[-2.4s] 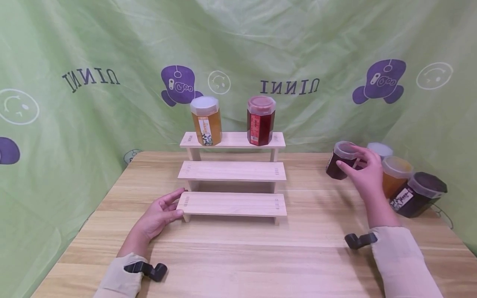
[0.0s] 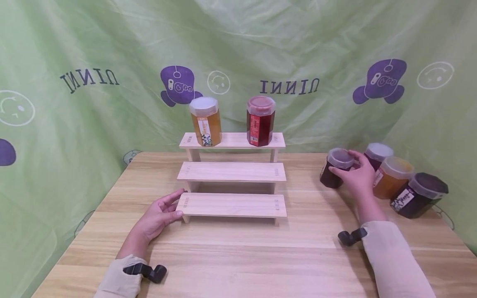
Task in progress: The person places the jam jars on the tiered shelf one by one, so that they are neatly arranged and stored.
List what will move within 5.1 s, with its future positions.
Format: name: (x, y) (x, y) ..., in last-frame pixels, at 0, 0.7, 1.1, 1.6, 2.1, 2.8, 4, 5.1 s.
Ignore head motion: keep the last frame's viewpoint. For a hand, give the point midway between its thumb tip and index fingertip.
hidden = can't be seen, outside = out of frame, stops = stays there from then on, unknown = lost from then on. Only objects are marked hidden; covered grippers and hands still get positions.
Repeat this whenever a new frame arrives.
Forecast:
dark red-brown jam jar: (336, 168) (331, 172) (328, 174) (324, 175) (321, 176) (318, 178) (312, 180) (302, 179)
right hand: (343, 159) (338, 163) (335, 164) (331, 165) (326, 167) (324, 170) (317, 172) (308, 169)

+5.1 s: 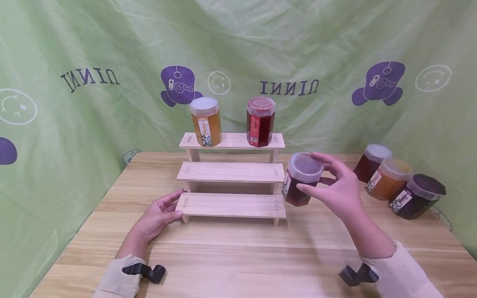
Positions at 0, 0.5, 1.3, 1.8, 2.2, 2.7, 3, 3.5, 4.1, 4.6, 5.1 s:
dark red-brown jam jar: (302, 180) (294, 178) (279, 176) (267, 174) (258, 172) (249, 169) (244, 166) (230, 163) (215, 161) (208, 158) (205, 157)
right hand: (307, 170) (299, 168) (284, 165) (270, 164) (260, 162) (250, 158) (244, 156) (229, 152) (213, 150) (205, 147) (202, 146)

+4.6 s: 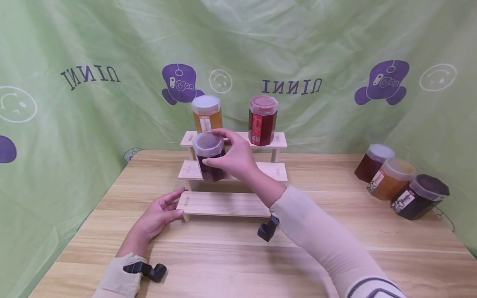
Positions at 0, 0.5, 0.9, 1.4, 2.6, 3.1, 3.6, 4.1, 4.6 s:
right hand: (207, 146) (204, 145) (203, 145) (205, 146) (226, 157) (236, 162) (248, 166) (262, 167) (277, 165)

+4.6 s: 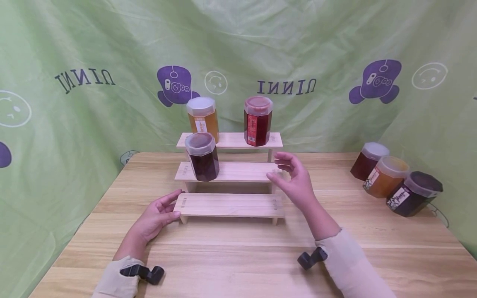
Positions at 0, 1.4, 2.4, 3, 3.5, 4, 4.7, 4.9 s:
right hand: (273, 165) (314, 166) (362, 170) (397, 172) (419, 176) (429, 180) (427, 187) (425, 188)

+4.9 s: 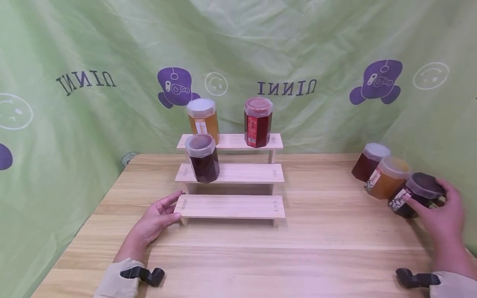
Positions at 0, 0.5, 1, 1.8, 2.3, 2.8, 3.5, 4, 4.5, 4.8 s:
black-purple jam jar: (416, 195) (413, 198) (413, 194) (403, 186) (390, 184) (377, 184) (365, 185) (355, 187) (340, 191) (332, 192)
right hand: (427, 189) (423, 190) (424, 186) (412, 180) (398, 177) (387, 177) (374, 178) (362, 181) (345, 187) (336, 188)

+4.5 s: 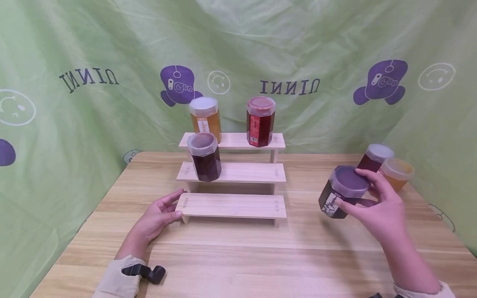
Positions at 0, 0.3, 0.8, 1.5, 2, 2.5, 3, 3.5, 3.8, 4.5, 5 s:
black-purple jam jar: (343, 192) (334, 192) (323, 187) (310, 175) (293, 165) (278, 161) (268, 161) (265, 158) stops
right hand: (348, 188) (338, 188) (329, 182) (315, 169) (297, 158) (280, 154) (268, 152) (266, 150) (267, 148) (272, 150) (282, 158)

